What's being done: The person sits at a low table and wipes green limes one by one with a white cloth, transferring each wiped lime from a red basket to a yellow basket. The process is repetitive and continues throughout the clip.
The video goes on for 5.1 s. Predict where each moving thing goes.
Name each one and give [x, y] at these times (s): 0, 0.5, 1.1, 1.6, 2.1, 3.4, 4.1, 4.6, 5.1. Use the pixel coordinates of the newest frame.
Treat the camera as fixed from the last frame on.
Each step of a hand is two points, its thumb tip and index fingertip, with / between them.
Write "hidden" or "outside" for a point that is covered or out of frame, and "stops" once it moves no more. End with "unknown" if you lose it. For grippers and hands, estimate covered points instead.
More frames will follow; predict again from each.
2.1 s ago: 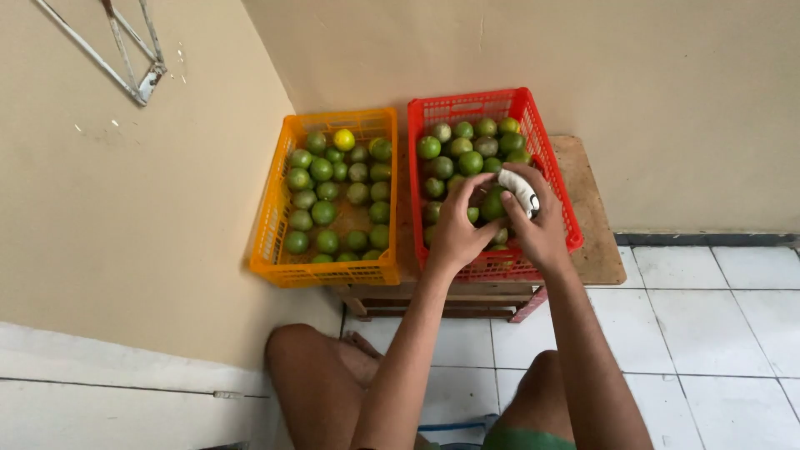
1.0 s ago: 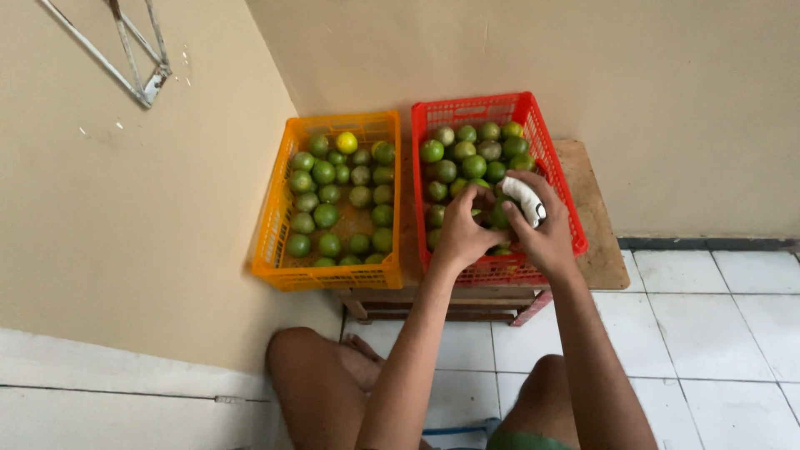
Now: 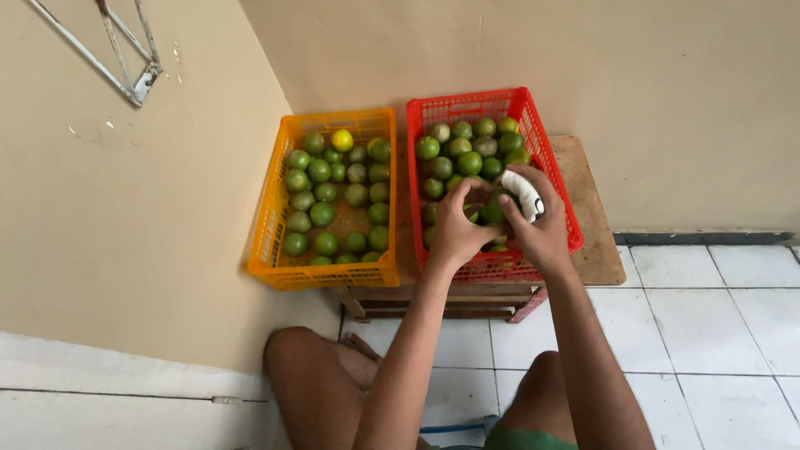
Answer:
large green lime: [495, 207] [495, 208] [497, 194] [493, 198] [492, 194] [503, 194] [500, 201] [497, 195] [498, 188]
left hand: [510, 225]/[491, 194] [509, 226]/[491, 195] [506, 214]/[492, 180] [493, 208]/[494, 176] [481, 185]/[479, 183] [515, 209]/[497, 179] [508, 223]/[494, 190] [503, 211]/[495, 184] [492, 202]/[492, 158]
right hand: [500, 198]/[509, 167] [498, 199]/[508, 170] [506, 191]/[512, 163] [489, 202]/[494, 181] [480, 211]/[496, 168] [511, 191]/[513, 164] [504, 191]/[503, 172] [503, 194]/[501, 175] [492, 198]/[504, 168]

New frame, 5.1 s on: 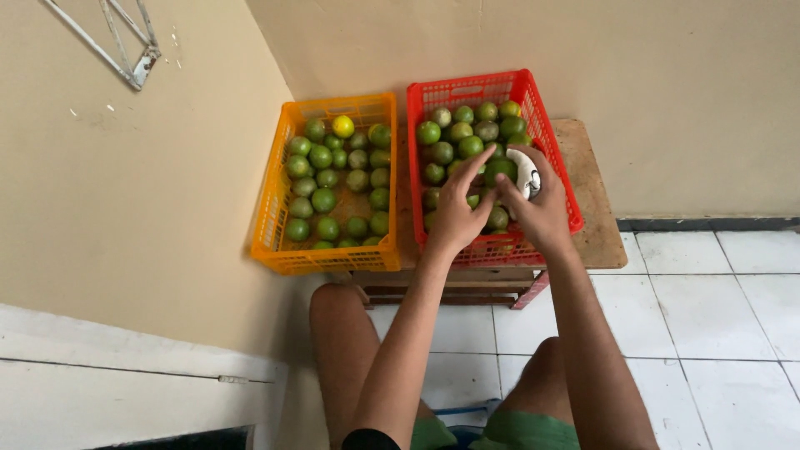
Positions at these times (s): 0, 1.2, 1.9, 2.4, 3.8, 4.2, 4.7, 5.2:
large green lime: [500, 172] [499, 175] [497, 174] [498, 176] [500, 180] [499, 181] [500, 183] [499, 189]
left hand: [494, 187]/[495, 141] [502, 184]/[490, 161] [504, 188]/[493, 160] [500, 195]/[497, 156] [506, 200]/[495, 163] [507, 197]/[498, 164] [509, 200]/[500, 164] [508, 204]/[499, 163]
right hand: [494, 182]/[507, 152] [533, 160]/[513, 154] [504, 178]/[501, 154] [495, 184]/[508, 152] [503, 179]/[509, 153] stops

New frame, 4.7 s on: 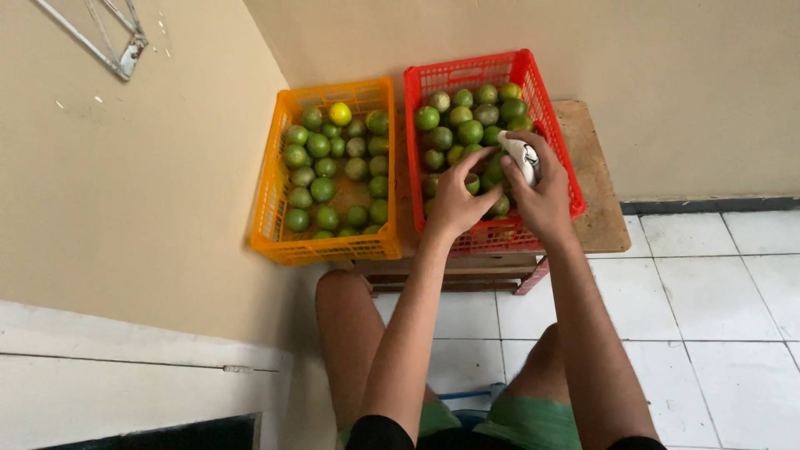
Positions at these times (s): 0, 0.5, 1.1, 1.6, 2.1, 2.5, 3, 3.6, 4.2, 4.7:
left hand: [507, 183]/[498, 146] [506, 187]/[497, 145] [513, 182]/[493, 155] [508, 175]/[490, 153] [504, 175]/[487, 138] [503, 186]/[495, 148] [508, 184]/[501, 137] [510, 172]/[496, 135] [513, 175]/[497, 136] [505, 168]/[484, 137]
right hand: [500, 161]/[505, 135] [499, 163]/[504, 137] [502, 160]/[502, 133] [497, 172]/[496, 142] [504, 154]/[506, 134] [487, 175]/[499, 137] [499, 164]/[509, 133] [510, 160]/[517, 130] stops

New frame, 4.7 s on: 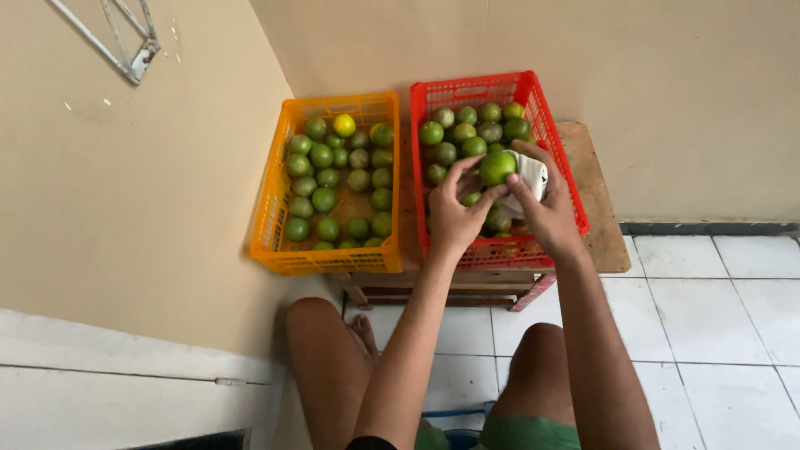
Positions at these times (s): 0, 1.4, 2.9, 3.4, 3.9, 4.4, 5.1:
white cloth with black print: [529, 180] [523, 183] [513, 183] [511, 187] [502, 186] [518, 182] [511, 196]
left hand: [505, 186]/[485, 155] [514, 199]/[493, 164] [494, 196]/[485, 161] [493, 193]/[468, 156] [483, 200]/[480, 159] [488, 200]/[501, 161] [497, 193]/[479, 150]
right hand: [507, 177]/[512, 143] [526, 172]/[505, 153] [494, 183]/[496, 157] [500, 181]/[501, 152] [482, 187]/[488, 163] [491, 172]/[495, 161] [511, 166]/[494, 178]

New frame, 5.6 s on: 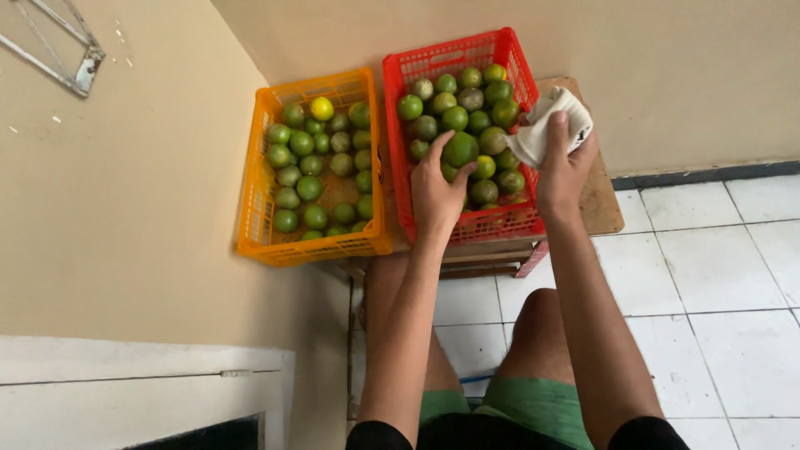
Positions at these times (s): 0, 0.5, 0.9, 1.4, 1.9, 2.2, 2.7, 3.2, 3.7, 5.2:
white cloth with black print: [552, 126] [520, 133] [518, 130] [503, 137] [495, 140] [488, 138] [476, 146] [479, 142] [478, 134] [481, 132]
large green lime: [460, 149] [459, 141] [461, 129] stops
dull green lime: [278, 134] [278, 134] [278, 134] [278, 134] [278, 134] [278, 134] [278, 134] [278, 134] [285, 128] [444, 137]
left hand: [475, 162]/[452, 132] [493, 170]/[485, 137] [486, 158]/[483, 153] [490, 163]/[488, 160] [487, 163]/[484, 161] [459, 153]/[462, 145] [308, 147]/[284, 126] [311, 161]/[294, 134] [303, 123]/[295, 120] [467, 154]/[460, 124]
right hand: [567, 114]/[562, 112] [511, 124]/[524, 108] [508, 121]/[520, 107] [487, 136]/[503, 127] [482, 142]/[497, 132] [475, 136]/[490, 124] [462, 140]/[478, 123] [467, 140]/[481, 121] [467, 135]/[478, 117] [472, 141]/[477, 118]

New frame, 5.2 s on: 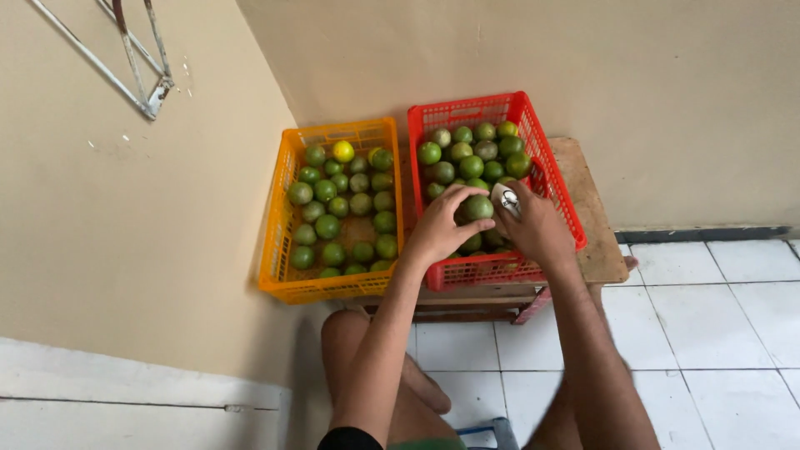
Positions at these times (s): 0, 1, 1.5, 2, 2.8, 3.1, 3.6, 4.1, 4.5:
white cloth with black print: [505, 202] [499, 204] [496, 193] [501, 190] [486, 194] stops
dull green lime: [476, 209] [458, 211] [462, 206] [464, 195] stops
left hand: [497, 225]/[488, 196] [486, 212]/[470, 201] [477, 216]/[457, 184] [473, 201]/[468, 180] [470, 213]/[463, 182] stops
right hand: [497, 211]/[500, 189] [490, 214]/[494, 190] [478, 199]/[480, 169] [487, 189]/[491, 163] [462, 202]/[470, 171] stops

